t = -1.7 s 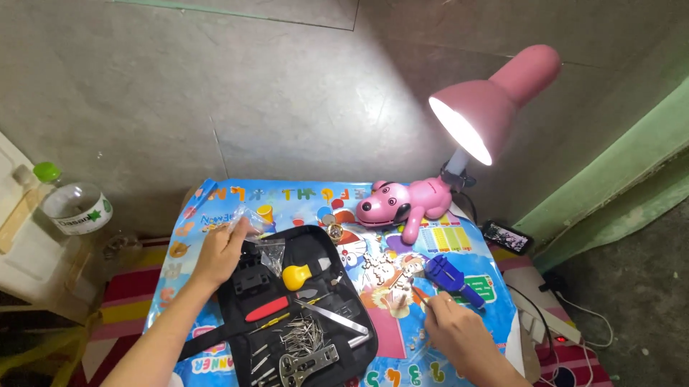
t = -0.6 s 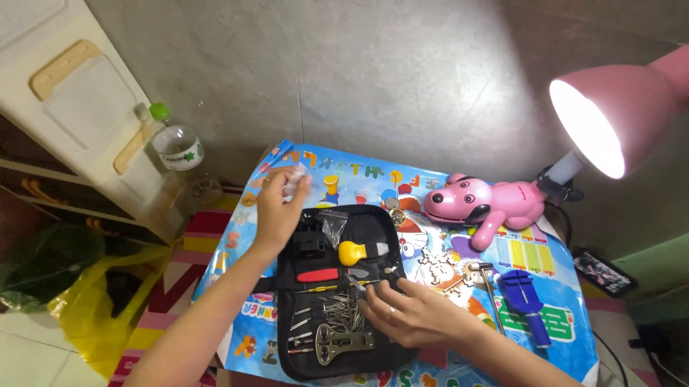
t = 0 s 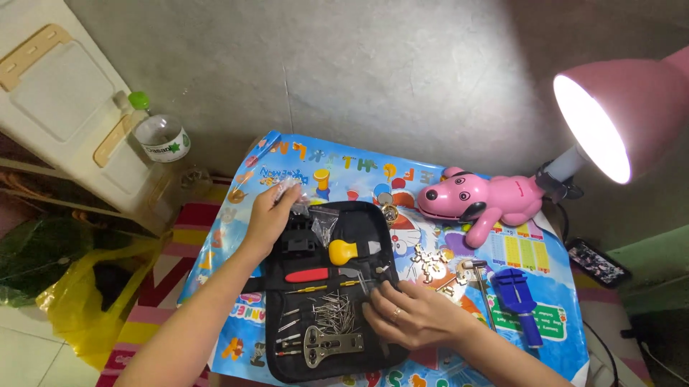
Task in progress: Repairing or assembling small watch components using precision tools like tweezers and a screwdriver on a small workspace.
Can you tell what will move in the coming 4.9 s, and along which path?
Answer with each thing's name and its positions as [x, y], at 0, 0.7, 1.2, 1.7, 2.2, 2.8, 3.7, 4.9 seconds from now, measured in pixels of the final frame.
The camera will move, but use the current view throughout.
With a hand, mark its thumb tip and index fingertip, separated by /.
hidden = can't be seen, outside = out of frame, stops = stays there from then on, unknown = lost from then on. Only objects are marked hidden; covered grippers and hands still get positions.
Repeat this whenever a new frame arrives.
small clear plastic bag: [289, 189] [290, 192] [302, 200] [303, 199] [303, 200] [302, 200] [312, 214] [348, 275]
metal tweezers: [365, 288] [385, 320] [385, 323] [382, 326] [379, 335] [383, 323] [400, 301] [419, 295]
left hand: [298, 186]/[294, 204] [301, 190]/[313, 195] [312, 200]/[299, 215] [314, 201]/[301, 215] [313, 201]/[301, 215] [313, 200]/[300, 215] [323, 213]/[312, 210] [354, 263]/[353, 253]
right hand: [375, 322]/[367, 307] [355, 314]/[351, 306] [350, 309]/[351, 302] [349, 311]/[350, 303] [343, 313]/[347, 314] [351, 307]/[352, 301] [373, 297]/[368, 296] [399, 287]/[395, 290]

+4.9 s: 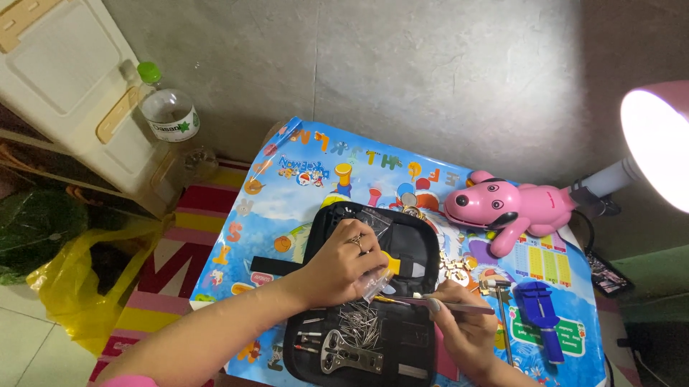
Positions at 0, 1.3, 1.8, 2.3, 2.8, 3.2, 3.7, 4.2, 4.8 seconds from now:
small clear plastic bag: [376, 284] [378, 284] [385, 297] [387, 287] [383, 294] [379, 287] [391, 293] [395, 306] [409, 276]
metal tweezers: [444, 305] [443, 304] [434, 309] [432, 306] [416, 311] [415, 311] [428, 305] [429, 320] [449, 290]
left hand: [381, 270]/[383, 261] [385, 271]/[383, 264] [386, 295]/[397, 279] [396, 293]/[400, 278] [389, 276]/[387, 275] [389, 270]/[388, 269] [395, 281]/[397, 281] [394, 303]/[401, 295] [389, 281]/[399, 255]
right hand: [433, 301]/[426, 303] [431, 303]/[425, 296] [412, 306]/[412, 294] [416, 302]/[412, 289] [403, 314]/[398, 308] [402, 315]/[397, 303] [414, 307]/[406, 298] [408, 322]/[404, 310] [440, 292]/[433, 283]

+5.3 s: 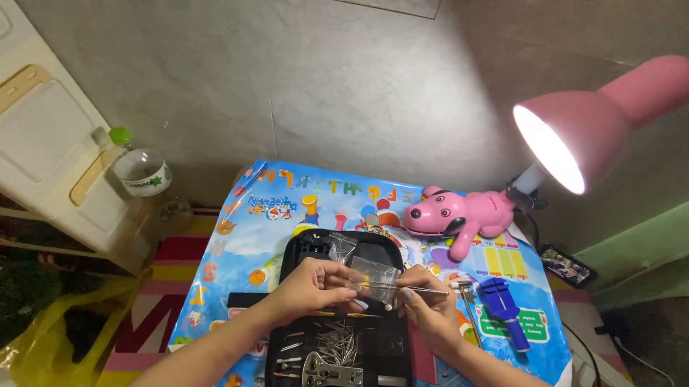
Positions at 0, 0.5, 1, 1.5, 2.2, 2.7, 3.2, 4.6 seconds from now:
small clear plastic bag: [374, 281] [372, 280] [368, 278] [366, 300] [359, 309] [354, 318] [340, 303] [330, 315]
metal tweezers: [407, 288] [401, 290] [403, 285] [394, 294] [388, 312] [396, 317] [401, 302] [412, 290]
left hand: [356, 296]/[366, 283] [354, 296]/[365, 280] [353, 297]/[362, 242] [357, 314]/[369, 266] [347, 317]/[372, 277] [352, 343]/[370, 296] [347, 333]/[360, 297] [317, 323]/[335, 307]
right hand: [402, 291]/[398, 286] [399, 294]/[394, 289] [400, 288]/[395, 285] [391, 297]/[384, 294] [379, 317]/[374, 308] [383, 323]/[375, 312] [388, 306]/[382, 295] [406, 287]/[404, 294]

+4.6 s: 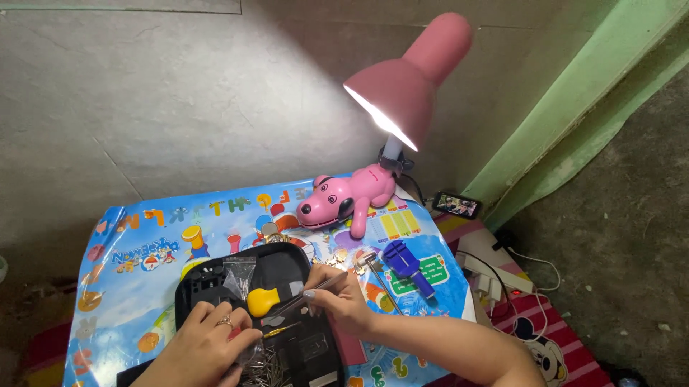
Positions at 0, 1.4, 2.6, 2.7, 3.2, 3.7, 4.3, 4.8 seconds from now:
small clear plastic bag: [250, 346] [252, 313] [238, 307] [238, 307] [235, 302] [235, 302] [201, 286] [197, 283]
metal tweezers: [312, 291] [317, 276] [314, 279] [314, 280] [312, 281] [315, 291] [312, 297] [277, 365]
left hand: [238, 361]/[253, 336] [262, 331]/[256, 305] [253, 313]/[242, 292] [253, 313]/[242, 292] [250, 313]/[238, 292] [251, 310]/[239, 291] [219, 289]/[196, 273] [212, 284]/[191, 269]
right hand: [305, 291]/[307, 298] [314, 273]/[315, 275] [309, 273]/[309, 280] [309, 273]/[310, 280] [307, 276]/[305, 282] [302, 291]/[301, 294] [303, 296]/[295, 296] [297, 382]/[287, 378]

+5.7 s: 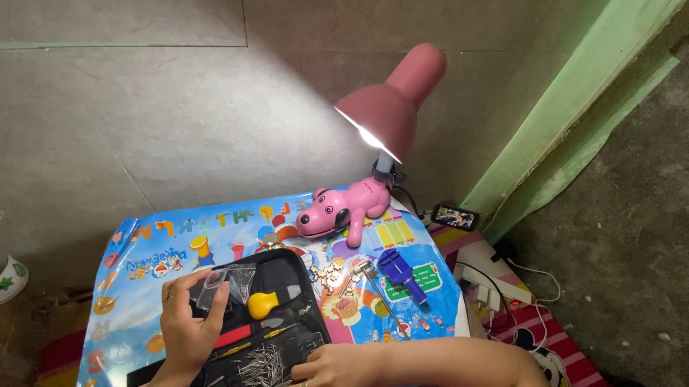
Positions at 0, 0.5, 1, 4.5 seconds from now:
small clear plastic bag: [213, 289] [234, 294] [239, 294] [246, 302]
metal tweezers: [287, 367] [294, 370] [322, 332] hidden
open black tool kit case: [258, 325] [268, 324] [285, 308] [285, 308]
left hand: [224, 290]/[209, 273] [245, 304]/[231, 286] [250, 306]/[238, 286] [260, 310]/[250, 286]
right hand: outside [320, 381]/[319, 379] [340, 349]/[343, 346] outside

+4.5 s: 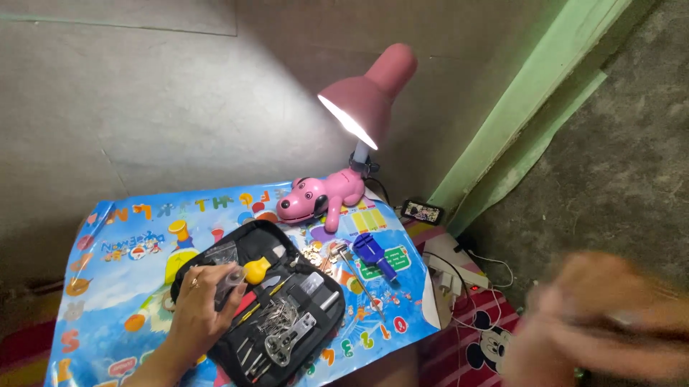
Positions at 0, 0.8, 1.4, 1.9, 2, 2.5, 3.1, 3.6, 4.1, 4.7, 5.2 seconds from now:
small clear plastic bag: [229, 282] [226, 267] [227, 274] [231, 275] [229, 275] [235, 276] [238, 280] [240, 281] stops
left hand: [243, 290]/[234, 267] [240, 263]/[228, 255] [246, 273]/[231, 258] [246, 283]/[233, 261] [243, 282]/[230, 259] [250, 288]/[236, 263] [253, 291]/[241, 268] [254, 293]/[243, 268] stops
right hand: [670, 349]/[598, 317] [301, 252]/[301, 268] [298, 259]/[302, 268] [298, 265]/[302, 273] stops

